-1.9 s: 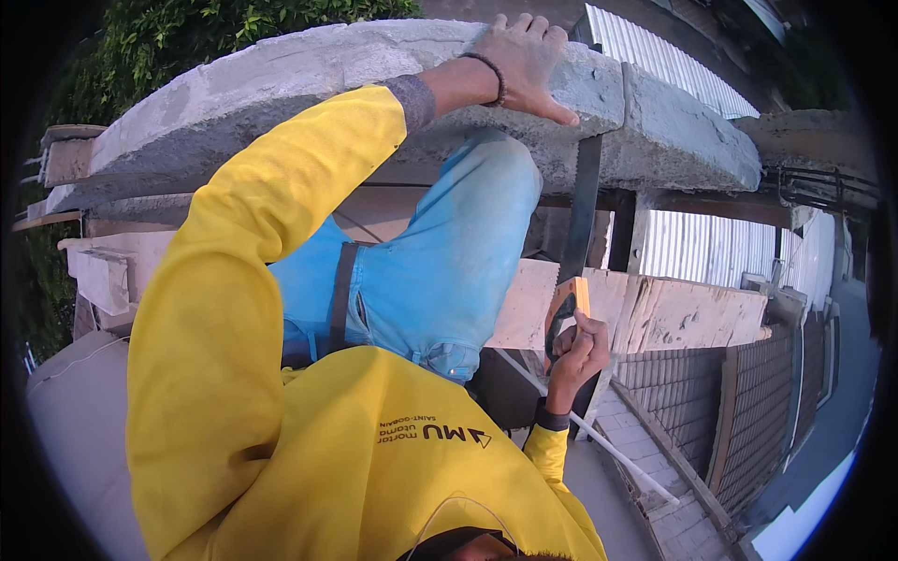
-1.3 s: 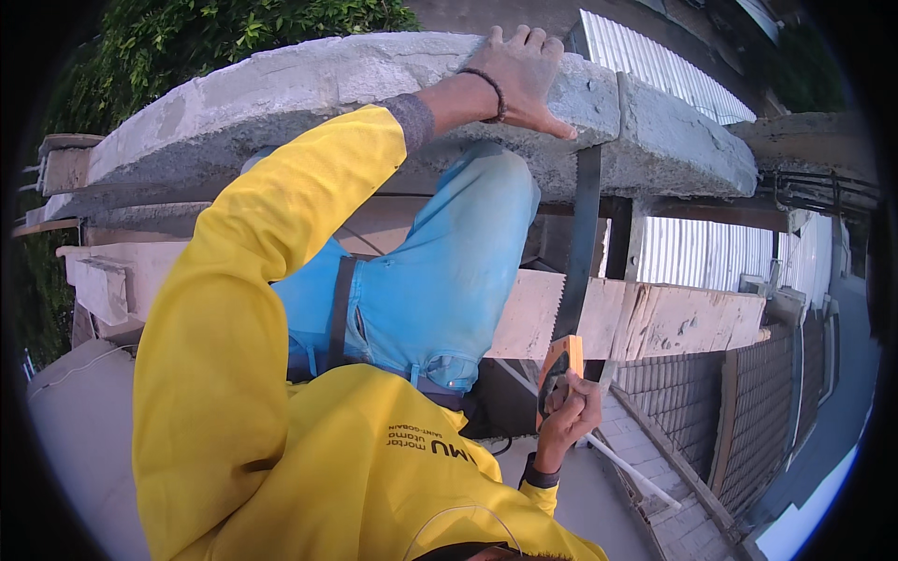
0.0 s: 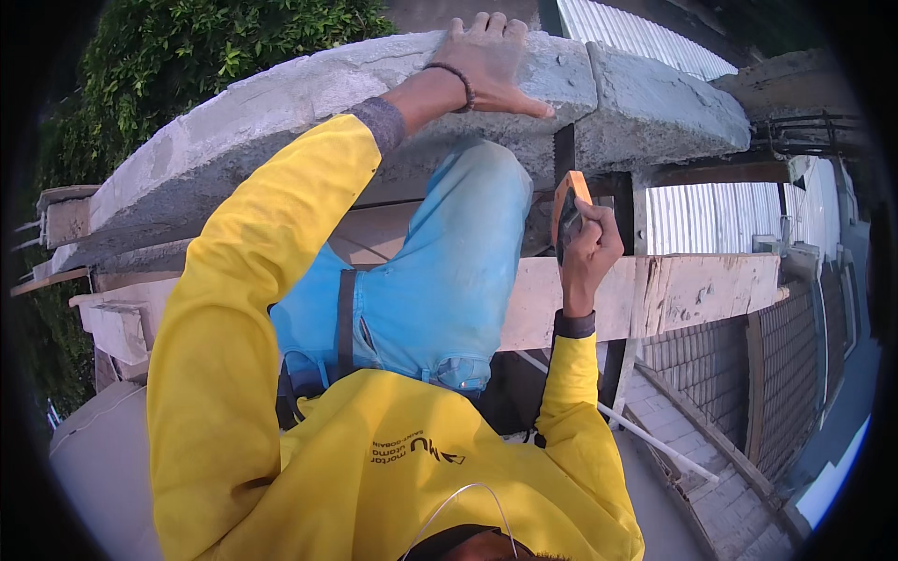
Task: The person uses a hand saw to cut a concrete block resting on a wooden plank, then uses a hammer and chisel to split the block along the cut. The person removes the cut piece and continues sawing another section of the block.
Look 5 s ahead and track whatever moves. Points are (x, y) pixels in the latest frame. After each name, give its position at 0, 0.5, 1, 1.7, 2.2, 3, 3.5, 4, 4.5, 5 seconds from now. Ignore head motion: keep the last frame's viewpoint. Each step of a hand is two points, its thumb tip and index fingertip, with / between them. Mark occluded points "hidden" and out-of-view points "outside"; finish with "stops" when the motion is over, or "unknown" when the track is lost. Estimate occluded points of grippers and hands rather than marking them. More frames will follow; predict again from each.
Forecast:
hand saw with orange handle: (568, 187) (567, 200) (577, 268) (566, 199) (561, 199) (585, 220) (596, 287) (572, 297) (582, 276) (572, 305)
left hand: (535, 108)/(514, 28) (535, 83)/(528, 37) (557, 96)/(558, 45) (526, 109)/(512, 29) (519, 113)/(507, 32) (523, 113)/(508, 33) (523, 108)/(510, 28) stops
right hand: (588, 234)/(574, 220) (588, 247)/(571, 231) (600, 313)/(581, 297) (587, 254)/(573, 239) (580, 247)/(564, 236) (597, 261)/(580, 255) (629, 366)/(612, 350) (581, 379)/(573, 369) (607, 350)/(592, 343) (589, 396)/(575, 384)

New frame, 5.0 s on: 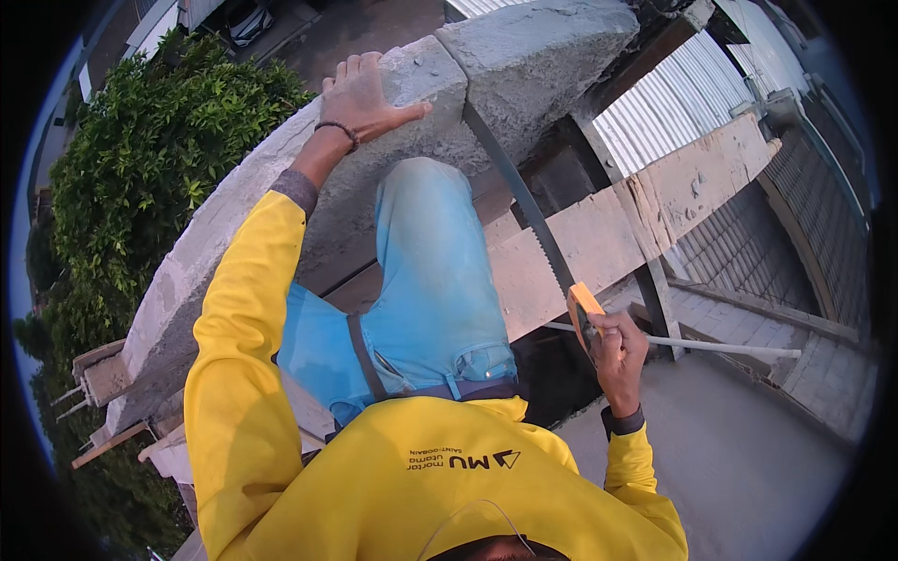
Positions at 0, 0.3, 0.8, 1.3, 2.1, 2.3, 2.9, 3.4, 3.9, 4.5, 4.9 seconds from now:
hand saw with orange handle: (553, 255) (489, 142) (486, 142) (496, 167) (506, 171) (535, 228) (531, 223) (535, 232) (525, 224) (523, 215) (496, 159)
left hand: (423, 110)/(377, 57) (420, 109)/(375, 55) (421, 111)/(376, 55) (426, 114)/(378, 56) (428, 109)/(388, 52) (424, 106)/(395, 56) (423, 93)/(405, 55) (431, 93)/(413, 56) stops
right hand: (611, 330)/(592, 325) (518, 157)/(506, 158) (518, 161)/(503, 160) (547, 196)/(529, 197) (553, 210)/(536, 209) (594, 269)/(570, 270) (577, 248)/(554, 249) (587, 269)/(565, 270) (579, 254)/(556, 255) (582, 247)/(559, 248) (537, 184)/(521, 182)

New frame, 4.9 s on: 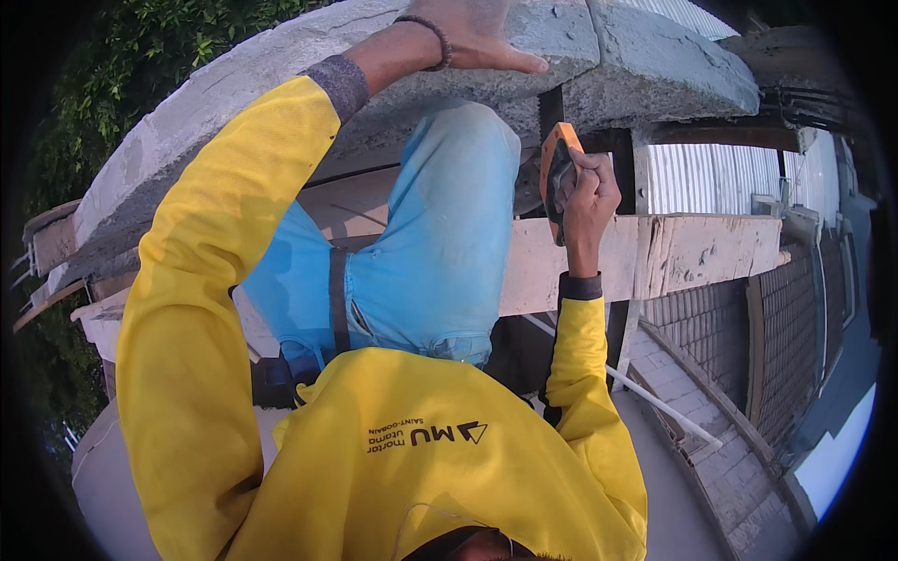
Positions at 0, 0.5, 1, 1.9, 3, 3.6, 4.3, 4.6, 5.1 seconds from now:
hand saw with orange handle: (558, 144) (558, 140) (554, 146) (564, 116) (535, 108) (544, 120) (539, 136) (568, 191) (537, 149)
left hand: (553, 61)/(549, 7) (552, 61)/(548, 7) (550, 63)/(545, 7) (505, 55)/outside (510, 55)/outside (510, 64)/outside (514, 70)/outside (506, 64)/outside (623, 67)/(618, 37)
right hand: (587, 190)/(572, 180) (584, 169)/(569, 158) (586, 195)/(568, 186) (567, 164)/(557, 150) (542, 182)/(531, 171) (552, 181)/(541, 170) (548, 195)/(534, 184) (595, 243)/(575, 234) (556, 200)/(543, 188)

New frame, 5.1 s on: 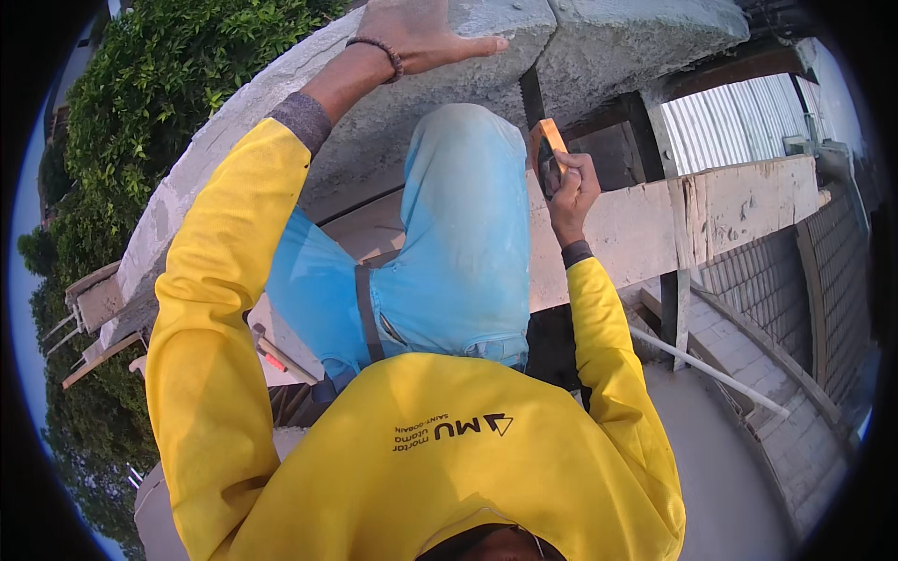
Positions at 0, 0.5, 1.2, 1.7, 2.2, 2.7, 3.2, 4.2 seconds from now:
hand saw with orange handle: (542, 130) (550, 121) (551, 110) (598, 190) (552, 133) (552, 133) (561, 136) (570, 148)
left hand: (566, 18)/outside (519, 19)/outside (512, 31)/outside (502, 36)/outside (510, 46)/outside (512, 51)/outside (509, 56)/outside (489, 68)/(482, 4)
right hand: (572, 178)/(557, 169) (584, 159)/(565, 154) (583, 130)/(564, 130) (639, 209)/(616, 207) (588, 177)/(573, 170) (585, 164)/(569, 153) (591, 165)/(581, 157) (586, 188)/(571, 205)

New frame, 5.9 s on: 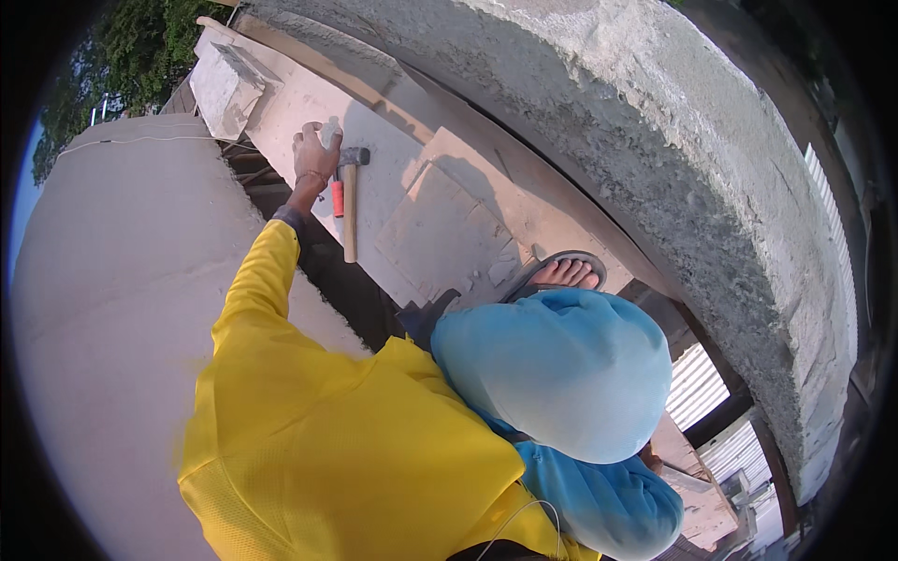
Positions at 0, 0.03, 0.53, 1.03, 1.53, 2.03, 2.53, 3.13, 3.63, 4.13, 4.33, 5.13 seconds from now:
hammer with wooden handle: (349, 194) (349, 194) (339, 177) (402, 195) (497, 227) (615, 274) (667, 401) (667, 477) (658, 483) (661, 489) (653, 509) (672, 485)
chisel with red handle: (338, 194) (338, 194) (328, 180) (394, 198) (498, 232) (629, 284) (694, 411) (712, 434) (739, 435) (739, 436) (742, 438) (728, 443)
left hand: (340, 114)/(316, 107) (347, 146)/(316, 136) (349, 186)/(322, 171) (379, 165)/(362, 144) (455, 182)/(459, 152) (569, 261)/(587, 240) (651, 388)/(672, 360) (721, 417)/(708, 409) (754, 429)/(745, 426) (748, 436)/(748, 430) (752, 438)/(751, 433) (738, 446)/(736, 440)
right hand: (665, 445)/(673, 452) (662, 446)/(670, 453) (664, 421)/(665, 428) (670, 377)/(674, 378) (577, 329)/(575, 323) (601, 308)/(584, 288) (674, 377)/(674, 365) (678, 468)/(677, 461) (660, 479)/(667, 463) (659, 488)/(667, 467) (657, 508)/(663, 493) (681, 472)/(682, 465)

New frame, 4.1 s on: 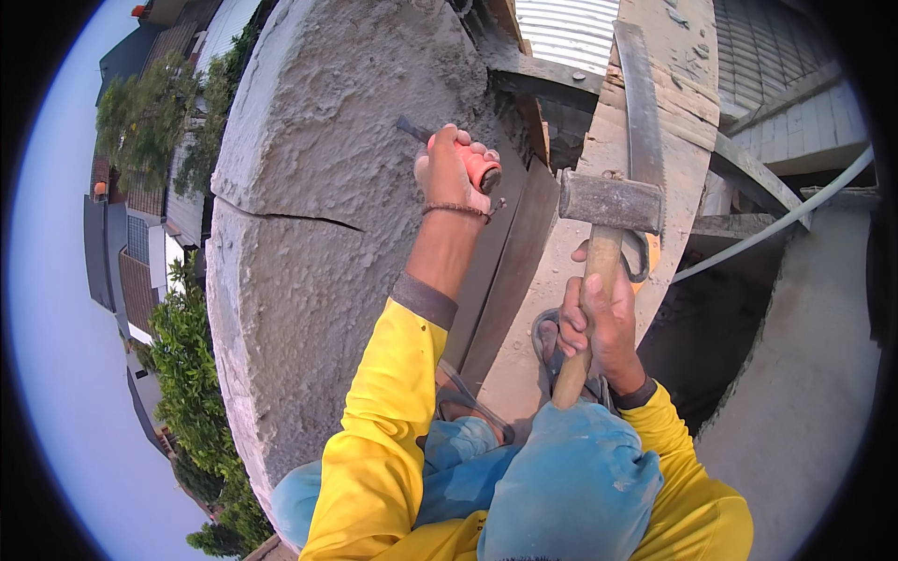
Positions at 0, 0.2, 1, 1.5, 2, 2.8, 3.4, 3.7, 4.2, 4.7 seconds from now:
hammer with wooden handle: (605, 252) (644, 250) (591, 225) (662, 230) (659, 200) (585, 153) (589, 192) (622, 194) (560, 184) (566, 181)
chisel with red handle: (457, 153) (461, 138) (490, 147) (477, 92) (480, 75) (488, 70) (515, 126) (481, 111) (471, 99) (478, 93)
left hand: (453, 126)/(451, 132) (450, 113)/(451, 121) (485, 115)/(487, 122) (468, 66)/(471, 70) (459, 51)/(461, 54) (467, 48)/(472, 53) (503, 95)/(507, 103) (470, 83)/(477, 91) (450, 72)/(464, 76) (452, 73)/(459, 75)
right hand: (596, 273)/(574, 255) (628, 261)/(614, 235) (550, 243)/(556, 228) (574, 206)/(588, 181) (563, 177)/(566, 170) (548, 161)/(555, 162) (550, 206)/(556, 209) (563, 204)/(575, 206) (523, 202)/(530, 207) (527, 187)/(535, 196)

